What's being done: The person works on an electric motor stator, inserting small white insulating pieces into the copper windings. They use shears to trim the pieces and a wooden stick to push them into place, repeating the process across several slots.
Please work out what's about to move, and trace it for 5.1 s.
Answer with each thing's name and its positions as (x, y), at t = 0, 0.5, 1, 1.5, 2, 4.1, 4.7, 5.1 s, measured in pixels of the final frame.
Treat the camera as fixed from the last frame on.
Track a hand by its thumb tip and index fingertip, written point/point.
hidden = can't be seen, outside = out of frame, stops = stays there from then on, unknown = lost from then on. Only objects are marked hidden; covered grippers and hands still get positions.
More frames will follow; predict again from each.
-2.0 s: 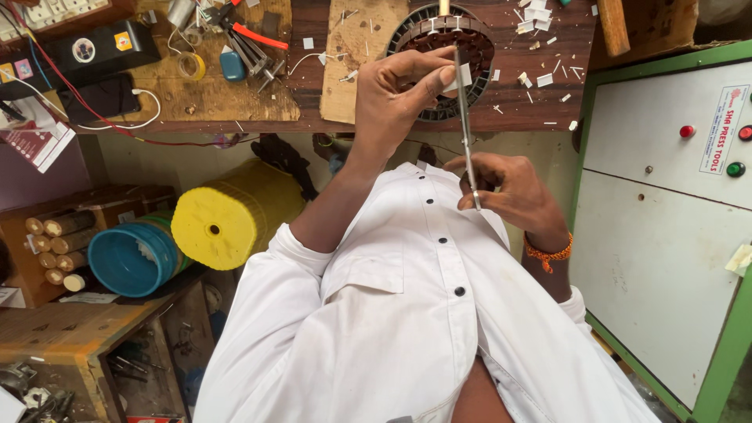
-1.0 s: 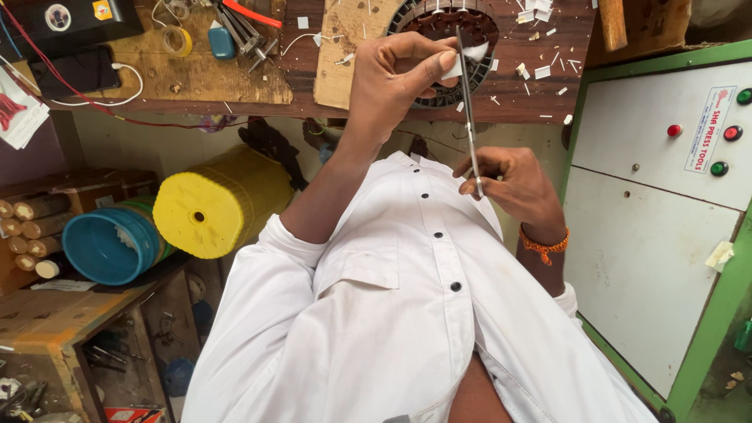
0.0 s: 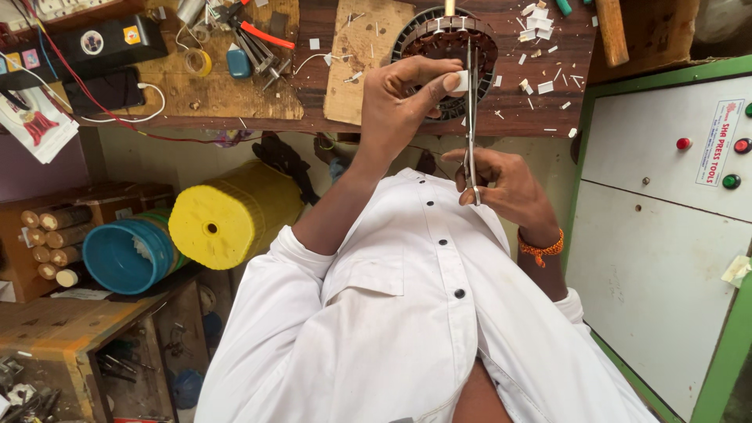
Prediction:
metal shears: (471, 122) (473, 125) (490, 133) (588, 119) (554, 185) (458, 339) (583, 155) (548, 107)
small white insulating piece: (459, 81) (466, 87) (474, 83) hidden hidden hidden (462, 141) (453, 117)
left hand: (453, 80)/(458, 70) (460, 81)/(466, 80) (466, 75)/(470, 76) (337, 105)/(340, 102) (413, 169)/(412, 167) (487, 149)/(490, 142) (458, 143)/(461, 142) (455, 123)/(453, 103)
right hand: (455, 203)/(449, 158) (454, 203)/(452, 168) (469, 191)/(470, 181) (557, 137)/(538, 126) (530, 202)/(531, 200) (434, 337)/(439, 339) (545, 188)/(545, 177) (524, 155)/(521, 138)

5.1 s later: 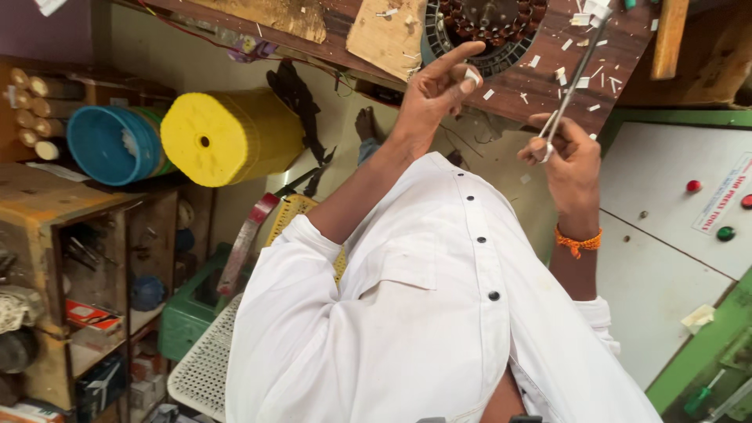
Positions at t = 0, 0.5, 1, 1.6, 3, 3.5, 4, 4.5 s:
metal shears: (571, 89) (512, 92) (488, 77) (474, 66) (512, 87) (514, 48) stops
small white insulating piece: (472, 76) (508, 39) (496, 14) outside (419, 26) (481, 59) (474, 74) hidden
left hand: (472, 83)/(477, 62) (504, 29)/(508, 34) outside/(496, 8) outside (416, 24)/(416, 19) (473, 55)/(467, 54) (470, 68)/(470, 74) (466, 62)/(466, 54)
right hand: (530, 138)/(533, 121) (482, 162)/(480, 124) (450, 153)/(455, 112) (427, 144)/(440, 94) (497, 101)/(510, 90) (483, 65)/(495, 45) (480, 74)/(489, 69) (480, 55)/(479, 53)

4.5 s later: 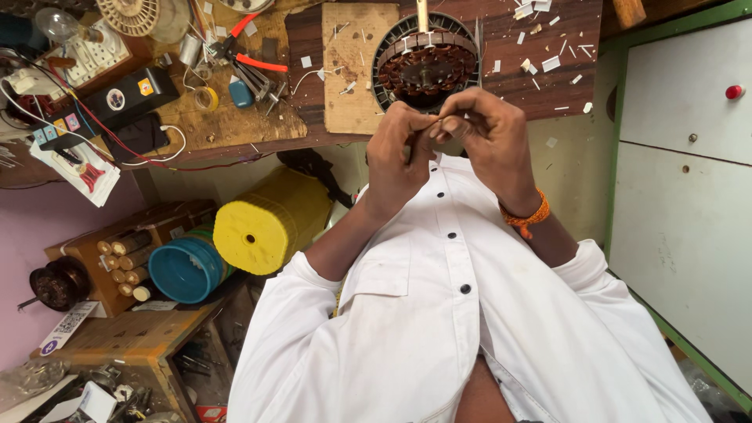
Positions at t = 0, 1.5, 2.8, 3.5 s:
left hand: (436, 124)/(434, 118) (442, 111)/(443, 112) (429, 164)/(436, 149) (449, 74)/(462, 9)
right hand: (445, 117)/(444, 112) (447, 121)/(455, 114) (453, 147)/(457, 143) (508, 113)/(509, 111)

